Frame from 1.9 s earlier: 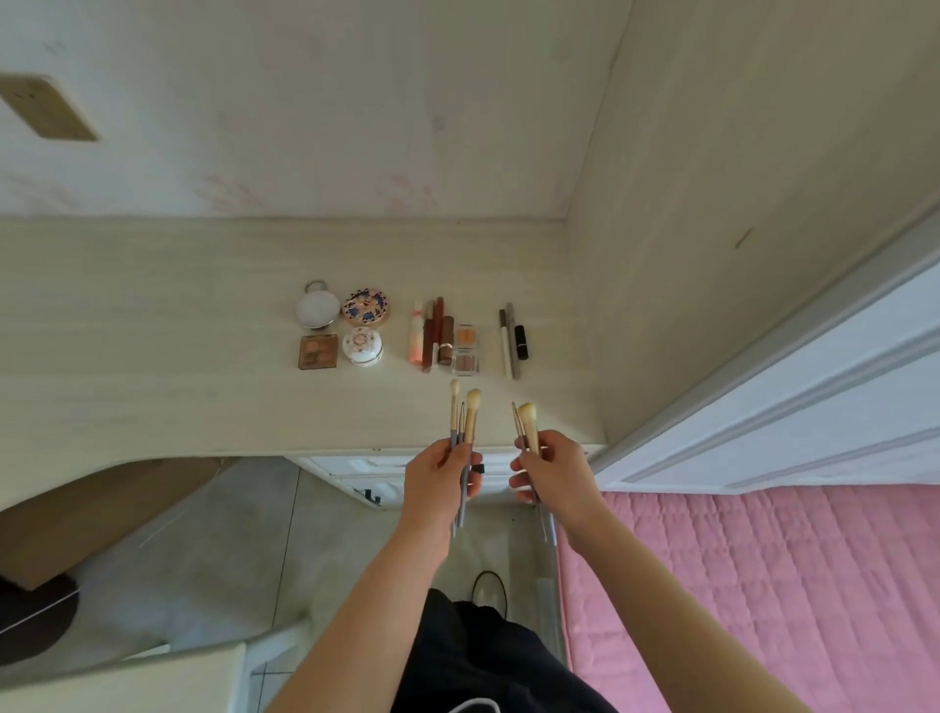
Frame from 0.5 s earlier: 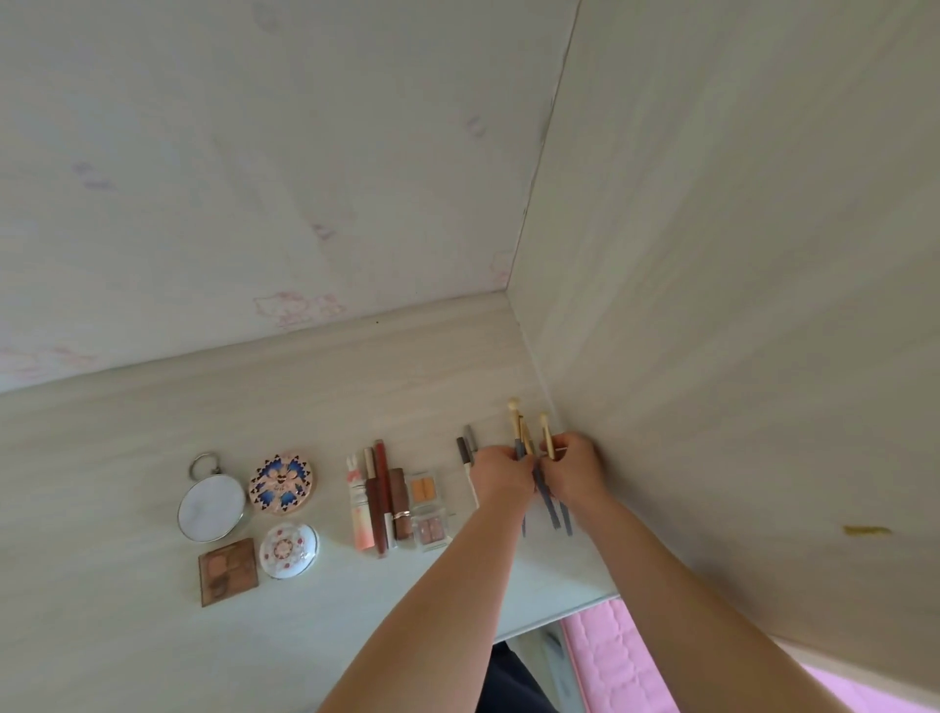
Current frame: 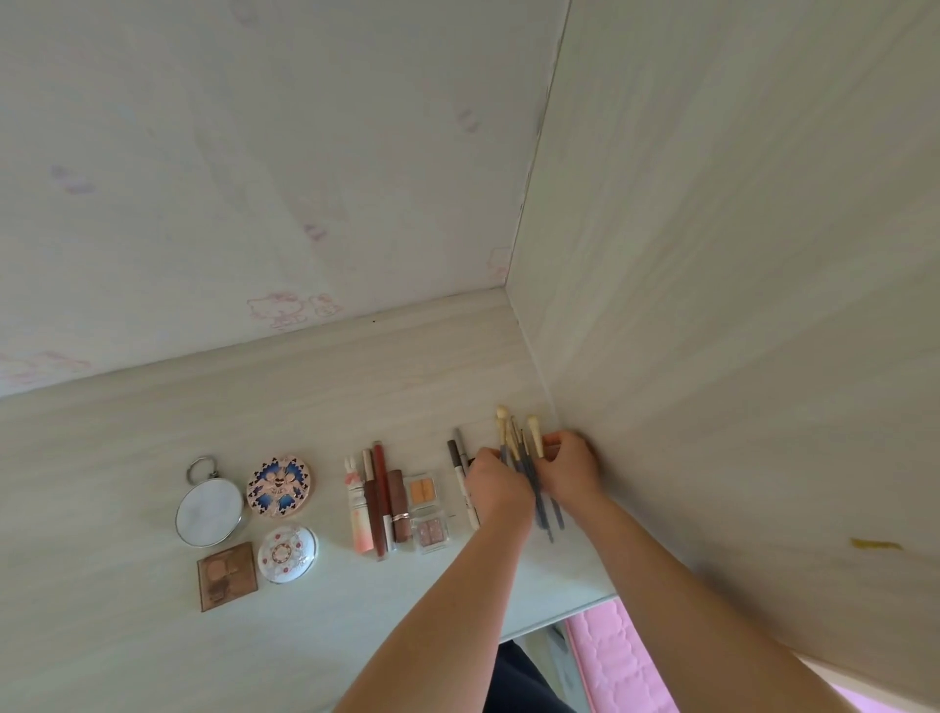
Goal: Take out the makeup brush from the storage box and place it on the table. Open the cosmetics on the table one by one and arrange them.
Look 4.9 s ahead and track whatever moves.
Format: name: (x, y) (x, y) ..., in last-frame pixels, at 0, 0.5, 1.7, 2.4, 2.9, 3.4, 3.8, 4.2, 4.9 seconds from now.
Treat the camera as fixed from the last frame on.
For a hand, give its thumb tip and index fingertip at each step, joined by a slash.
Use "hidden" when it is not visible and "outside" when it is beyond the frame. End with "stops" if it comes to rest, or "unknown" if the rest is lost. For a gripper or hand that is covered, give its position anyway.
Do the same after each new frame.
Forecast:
bunch of grey-handled makeup brushes: (517, 463) (513, 467) (488, 459) stops
smaller bunch of grey-handled makeup brushes: (546, 470) (523, 473) (523, 473) (523, 473) (523, 473) (523, 473) (523, 473) (523, 473) hidden
round silver compact with ring: (209, 510) (209, 510) (209, 510) (209, 510) (209, 510) (211, 510) (196, 522) (119, 542) outside
left hand: (499, 471)/(508, 462) (501, 485)/(509, 472) (384, 530)/(384, 502) (173, 583)/(185, 560) (169, 522)/(169, 518) (206, 522)/(197, 502) (184, 532)/(173, 511) (103, 550)/(93, 529) outside
right hand: (531, 461)/(538, 448) (537, 468)/(544, 447) (472, 490)/(466, 471) (298, 540)/(300, 505) (219, 513)/(241, 471) (217, 528)/(244, 471) (203, 514)/(232, 492) (138, 509)/(160, 501) outside

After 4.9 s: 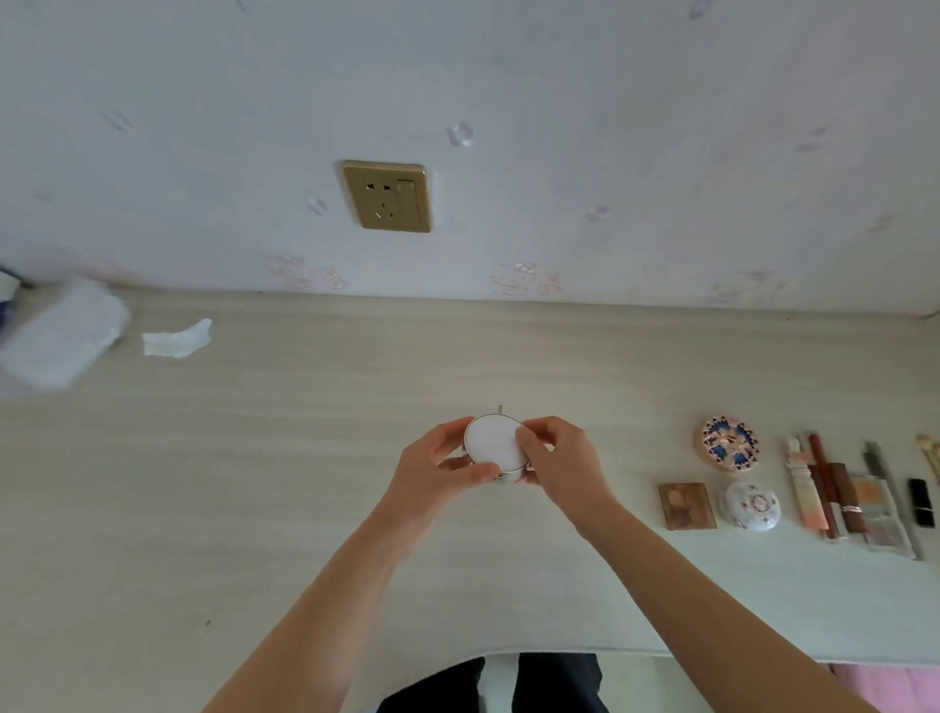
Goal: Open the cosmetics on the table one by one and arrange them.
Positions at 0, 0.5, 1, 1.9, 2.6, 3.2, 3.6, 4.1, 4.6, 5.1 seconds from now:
round silver compact with ring: (495, 444) (431, 437) (435, 426) (410, 568) (407, 561) (404, 565) (399, 564) (392, 570) (394, 560) (386, 555)
left hand: (499, 473)/(486, 423) (438, 472)/(422, 420) (440, 457)/(427, 407) (408, 600)/(408, 534) (408, 591)/(405, 530) (404, 593)/(402, 529) (396, 583)/(399, 537) (391, 579)/(387, 558) (395, 585)/(381, 526) (395, 574)/(397, 515)
right hand: (521, 431)/(518, 427) (453, 425)/(449, 407) (425, 448)/(439, 407) (405, 602)/(389, 528) (405, 584)/(383, 523) (402, 597)/(373, 528) (394, 586)/(370, 526) (391, 586)/(378, 559) (402, 577)/(368, 525) (398, 568)/(362, 543)

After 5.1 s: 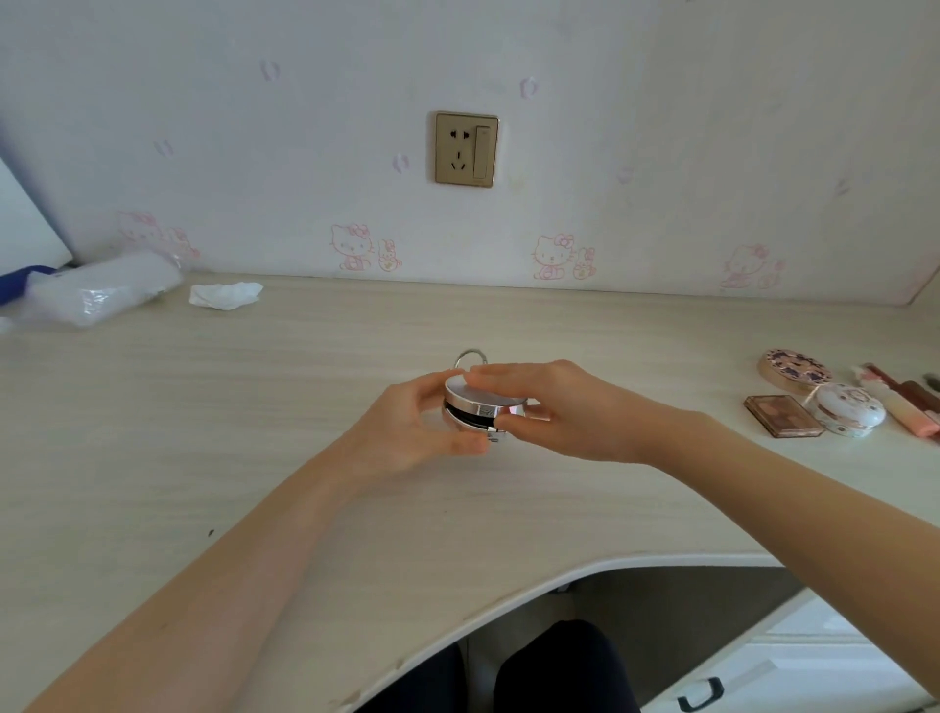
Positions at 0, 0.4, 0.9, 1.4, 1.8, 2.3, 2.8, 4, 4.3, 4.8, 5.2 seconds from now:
round silver compact with ring: (480, 404) (480, 435) (478, 440) (477, 434) (476, 431) (476, 415) (462, 358) (461, 306) stops
left hand: (486, 446)/(485, 379) (484, 479)/(478, 393) (479, 476)/(446, 388) (473, 479)/(442, 424) (473, 472)/(458, 422) (473, 445)/(461, 406) (456, 379)/(447, 356) (452, 323)/(435, 301) (480, 334)/(476, 311) (658, 395)/(654, 371) (752, 381)/(744, 364)
right hand: (499, 410)/(455, 379) (494, 446)/(463, 408) (490, 425)/(465, 403) (486, 391)/(464, 383) (498, 411)/(505, 368) (479, 437)/(509, 369) (468, 373)/(482, 353) (485, 327)/(488, 301) (539, 345)/(541, 313) (730, 407)/(725, 371) (835, 375)/(834, 369)

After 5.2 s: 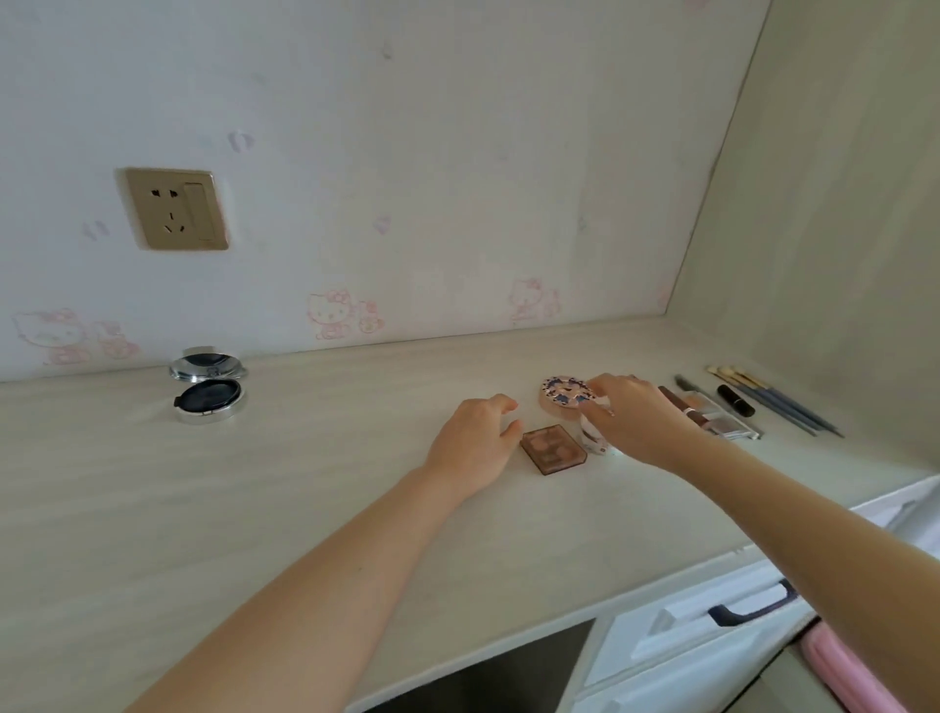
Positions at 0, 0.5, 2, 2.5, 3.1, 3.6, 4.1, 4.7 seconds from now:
rose-gold compact with blue patterned lid: (567, 394) (565, 393) (433, 401) (281, 463) (257, 474) (256, 467) (265, 512) (269, 508)
left hand: (518, 419)/(515, 401) (552, 381)/(524, 406) (415, 397)/(420, 383) (265, 478)/(268, 441) (240, 494)/(254, 445) (242, 500)/(249, 439) (268, 556)/(261, 488) (271, 562)/(259, 500)
right hand: (585, 399)/(590, 391) (581, 387)/(602, 402) (459, 390)/(456, 389) (317, 456)/(296, 450) (224, 513)/(216, 459) (263, 448)/(224, 432) (273, 476)/(249, 472) (271, 439)/(266, 453)

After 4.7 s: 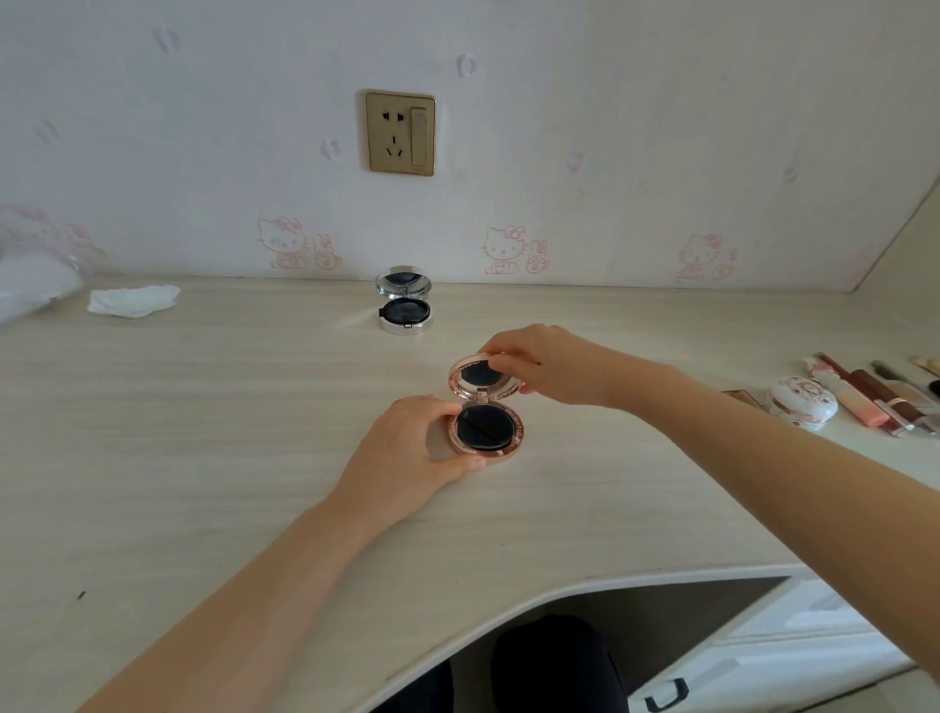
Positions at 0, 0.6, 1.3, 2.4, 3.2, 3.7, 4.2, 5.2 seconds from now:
rose-gold compact with blue patterned lid: (485, 416) (483, 416) (486, 388) (477, 313) stops
white floral round compact: (802, 401) (802, 401) (802, 401) (802, 401) (802, 401) (802, 401) (806, 403) (791, 366)
left hand: (487, 461)/(472, 407) (488, 461)/(473, 411) (491, 420)/(483, 380) (476, 329)/(460, 325) (557, 361)/(553, 337) (733, 390)/(724, 370) (791, 381)/(764, 405) (775, 368)/(772, 354)
right hand: (494, 356)/(480, 368) (512, 399)/(518, 372) (494, 417)/(495, 381) (480, 336)/(499, 275) (609, 366)/(611, 317) (792, 400)/(792, 359) (823, 389)/(823, 404) (794, 371)/(803, 347)

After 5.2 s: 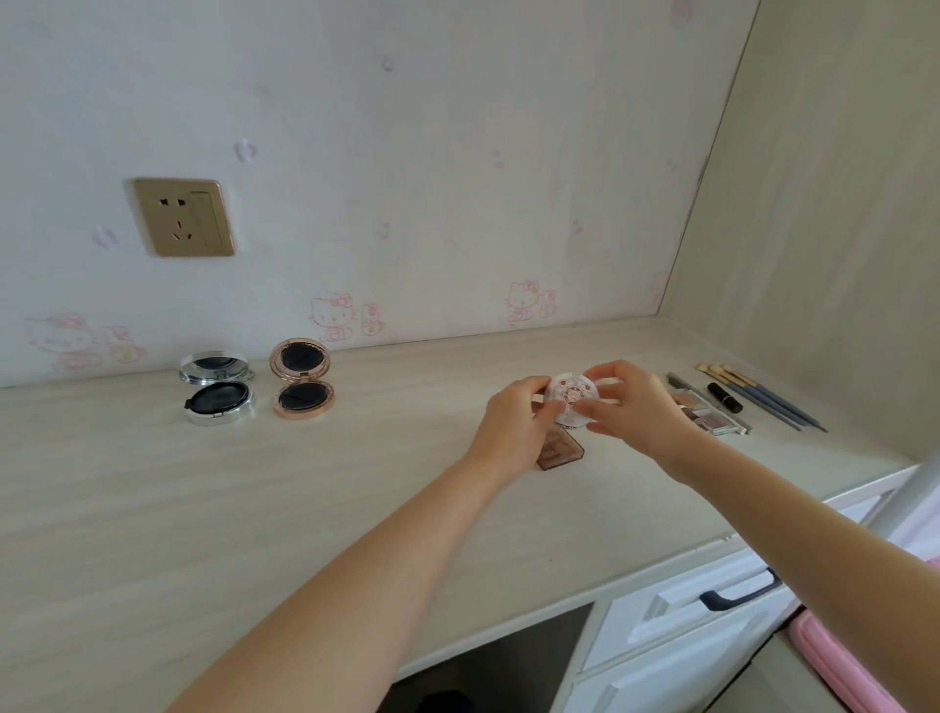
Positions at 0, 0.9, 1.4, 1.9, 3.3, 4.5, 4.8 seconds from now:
white floral round compact: (571, 398) (312, 439) (273, 476) (268, 484) (293, 514) (294, 507) (295, 505)
left hand: (560, 402)/(561, 388) (315, 448)/(315, 420) (272, 491)/(286, 449) (262, 501)/(283, 452) (299, 545)/(258, 458) (299, 548)/(261, 479) (301, 550)/(256, 489)
right hand: (576, 403)/(583, 379) (331, 444)/(325, 410) (250, 508)/(264, 438) (260, 508)/(248, 467) (281, 503)/(269, 473) (286, 468)/(283, 433) (316, 508)/(345, 458)

